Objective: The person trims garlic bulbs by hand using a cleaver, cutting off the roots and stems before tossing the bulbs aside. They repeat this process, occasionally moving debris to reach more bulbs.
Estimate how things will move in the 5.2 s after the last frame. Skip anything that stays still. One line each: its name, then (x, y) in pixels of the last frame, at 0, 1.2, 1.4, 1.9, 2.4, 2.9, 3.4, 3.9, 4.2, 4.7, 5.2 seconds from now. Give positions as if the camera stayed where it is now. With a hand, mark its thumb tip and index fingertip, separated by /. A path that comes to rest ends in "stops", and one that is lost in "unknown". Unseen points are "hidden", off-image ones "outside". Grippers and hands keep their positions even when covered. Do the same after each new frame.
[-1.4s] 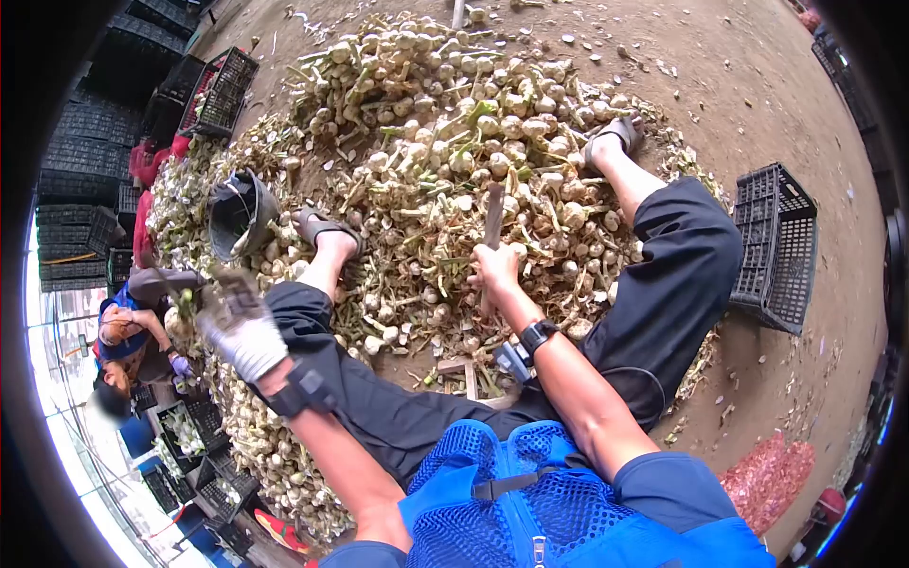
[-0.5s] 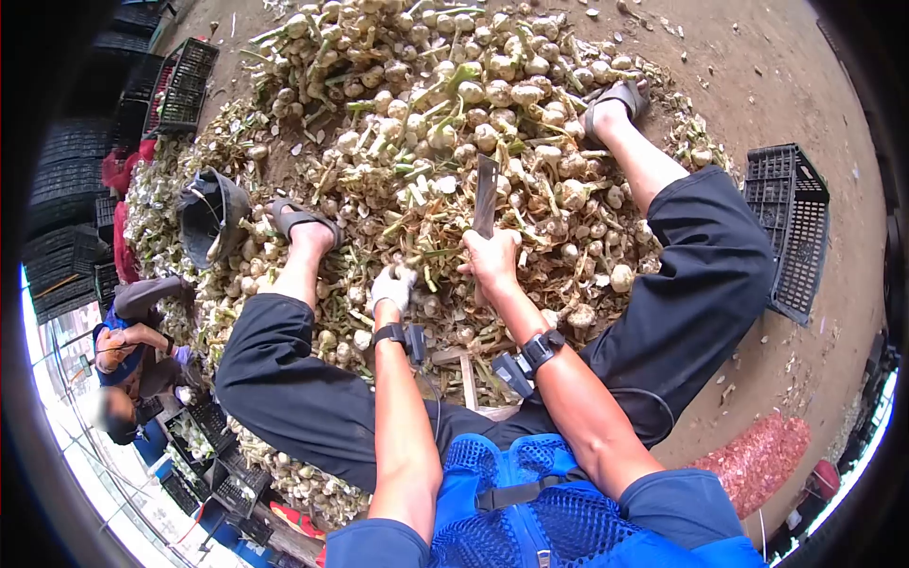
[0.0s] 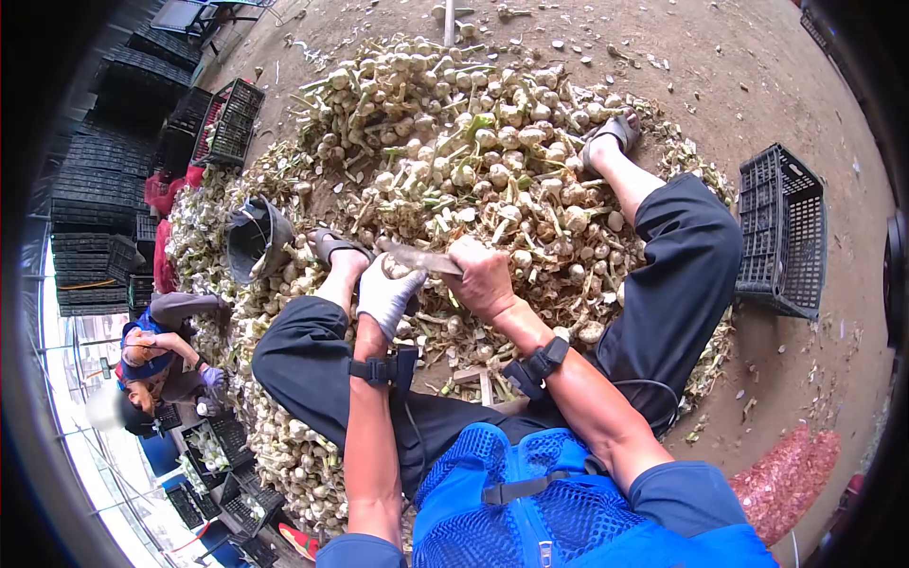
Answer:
steel cleaver: (430, 263) (489, 228) (464, 237) (475, 250) (485, 238) (490, 242) (488, 232) (413, 266) (407, 295) (432, 282) (441, 252)
garlic bulb: (396, 266) (399, 265) (389, 260) (260, 294) hidden hidden hidden hidden hidden hidden hidden
garlic bulb: hidden hidden hidden hidden hidden hidden (290, 303) (354, 261) (394, 269) (401, 271) (366, 265)
left hand: (425, 274)/(414, 263) (428, 272)/(411, 253) (406, 267)/(400, 247) (245, 322)/(246, 268) (293, 379)/(293, 367) (457, 342)/(454, 313) (306, 308)/(303, 301) (387, 277)/(363, 252) (412, 287)/(403, 268) (424, 285)/(410, 270) (377, 278)/(376, 257)
right hand: (441, 261)/(457, 262) (480, 249)/(483, 258) (445, 265)/(447, 272) (464, 273)/(466, 279) (468, 260)/(473, 266) (474, 260)/(477, 270) (471, 253)/(473, 260) (421, 269)/(436, 261) (428, 283)/(436, 273) (447, 268)/(458, 267) (431, 268)/(436, 272)

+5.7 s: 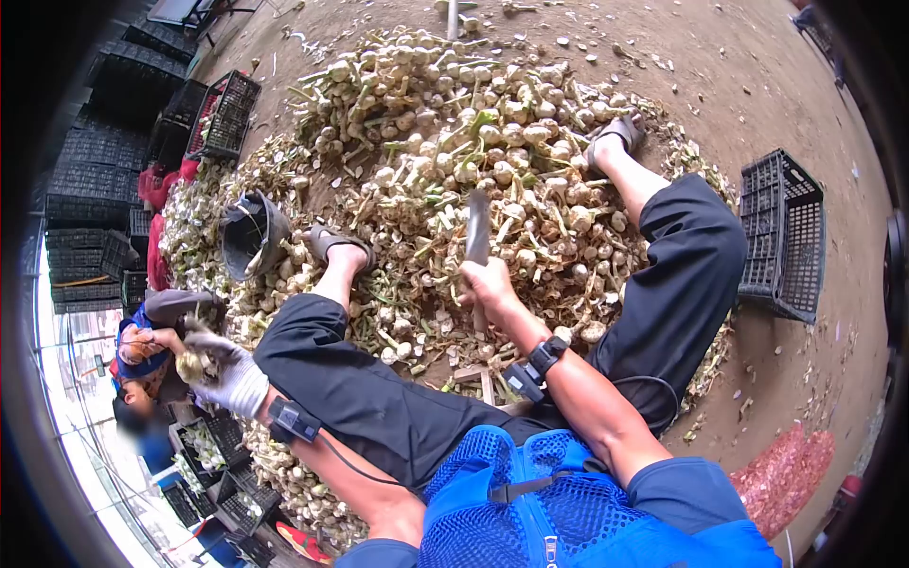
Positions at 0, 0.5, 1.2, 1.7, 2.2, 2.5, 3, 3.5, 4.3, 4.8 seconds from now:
steel cleaver: (477, 241) (499, 232) (497, 218) (487, 210) (430, 270) (441, 267) (534, 227) (493, 207) (530, 209) (553, 208)
garlic bulb: hidden hidden (375, 205) (445, 245) (412, 249) (423, 245) (449, 263) (395, 246) (210, 336) hidden
left hand: (190, 364)/(195, 316) (388, 207)/(381, 194) (386, 209)/(388, 203) (446, 268)/(432, 223) (440, 269)/(425, 241) (452, 268)/(437, 243) (475, 276)/(464, 250) (415, 259)/(405, 227) (283, 249)/(275, 223) (473, 203)/(484, 187)
right hand: (462, 269)/(464, 275) (479, 255)/(480, 261) (472, 234)/(472, 247) (458, 230)/(454, 247) (438, 269)/(457, 262) (447, 259)/(465, 256) (520, 229)/(523, 242) (457, 237)/(457, 247) (503, 225)/(502, 234) (522, 216)/(518, 224)

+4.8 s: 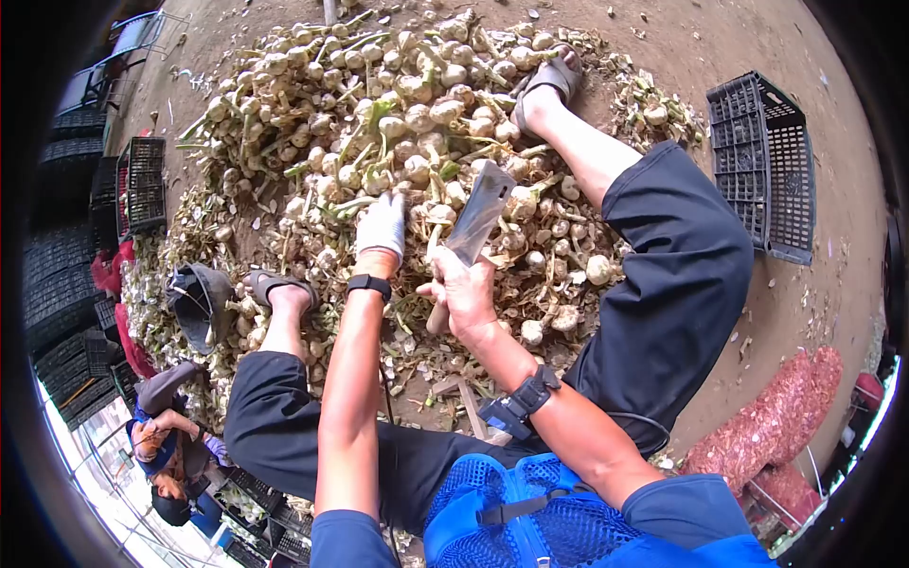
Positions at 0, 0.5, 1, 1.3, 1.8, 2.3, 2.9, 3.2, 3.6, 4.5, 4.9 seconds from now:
steel cleaver: (476, 224) (420, 235) (359, 358) (367, 343) (401, 265) (380, 309) (449, 240) (443, 247) (444, 245) (358, 351) (364, 342)
garlic bulb: hidden (356, 245) (342, 326) (350, 315) (300, 349) (296, 351) (189, 488) hidden hidden hidden hidden
left hand: (390, 221)/(398, 197) (375, 257)/(356, 233) (362, 342)/(350, 322) (374, 333)/(356, 317) (326, 351)/(303, 325) (306, 366)/(299, 333) (173, 411)/(166, 379) (317, 228)/(308, 209) (382, 182)/(381, 172) (355, 341)/(350, 321) (370, 339)/(363, 327)
right hand: (439, 248)/(437, 259) (417, 263)/(424, 275) (373, 351)/(388, 337) (376, 332)/(394, 326) (406, 285)/(412, 299) (375, 320)/(382, 322) (423, 266)/(425, 273) (422, 270)/(425, 282) (422, 269)/(423, 283) (371, 339)/(392, 327) (377, 333)/(392, 325)

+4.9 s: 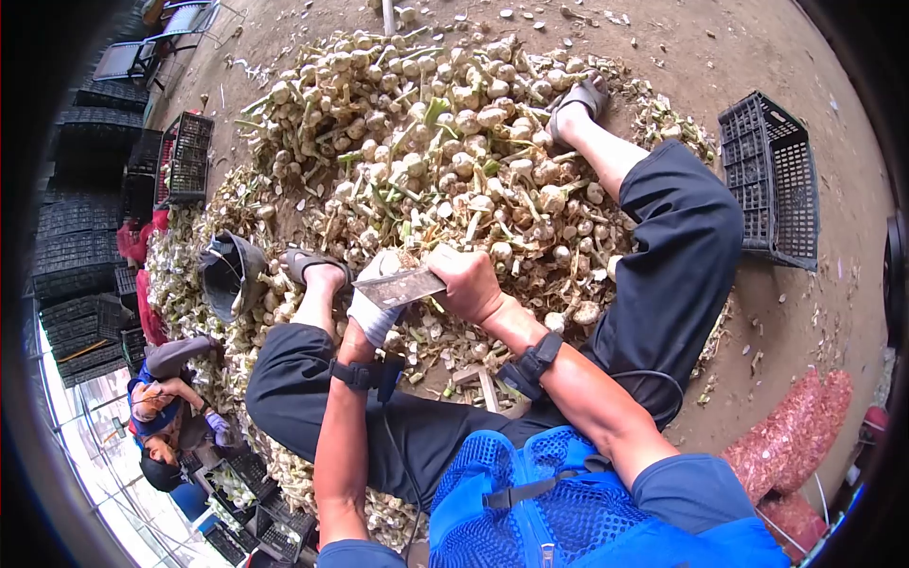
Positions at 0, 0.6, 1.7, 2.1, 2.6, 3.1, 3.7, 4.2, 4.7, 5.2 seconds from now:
steel cleaver: (409, 285) (484, 245) (500, 219) (518, 209) (529, 189) (477, 198) (432, 230) (483, 226) (533, 204) (561, 183)
garlic bulb: (399, 264) (407, 279) (235, 290) hidden hidden hidden hidden hidden hidden hidden
garlic bulb: hidden hidden hidden hidden (467, 155) (460, 233) (391, 273) (482, 249) (825, 155) (740, 99)
left hand: (415, 284)/(409, 274) (431, 292)/(417, 267) (259, 257)/(250, 247) (465, 171)/(465, 148) (464, 188)/(447, 169) (456, 271)/(431, 211) (424, 283)/(388, 238) (458, 262)/(432, 205) (669, 53)/(641, 13) (485, 232)/(472, 214)
right hand: (422, 278)/(437, 273) (474, 243)/(480, 249) (472, 236)/(471, 246) (487, 225)/(486, 235) (495, 203)/(490, 209) (455, 206)/(453, 227) (431, 253)/(435, 253) (458, 246)/(457, 263) (509, 211)/(503, 228) (533, 192)/(527, 206)

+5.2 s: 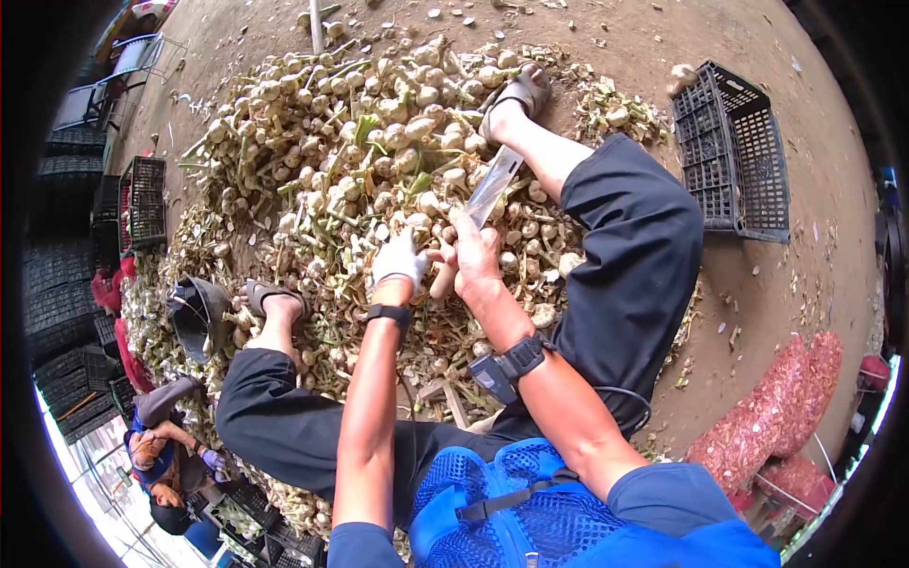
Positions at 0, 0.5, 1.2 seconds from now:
steel cleaver: (486, 196) (446, 209) (344, 317)
garlic bulb: (683, 75) (635, 69) (635, 69)
garlic bulb: (418, 227) (412, 243) (321, 291)
left hand: (422, 251)/(408, 234) (389, 261)/(392, 238) (358, 311)/(340, 288)
right hand: (456, 210)/(452, 226) (423, 218)/(421, 241) (353, 320)/(370, 305)

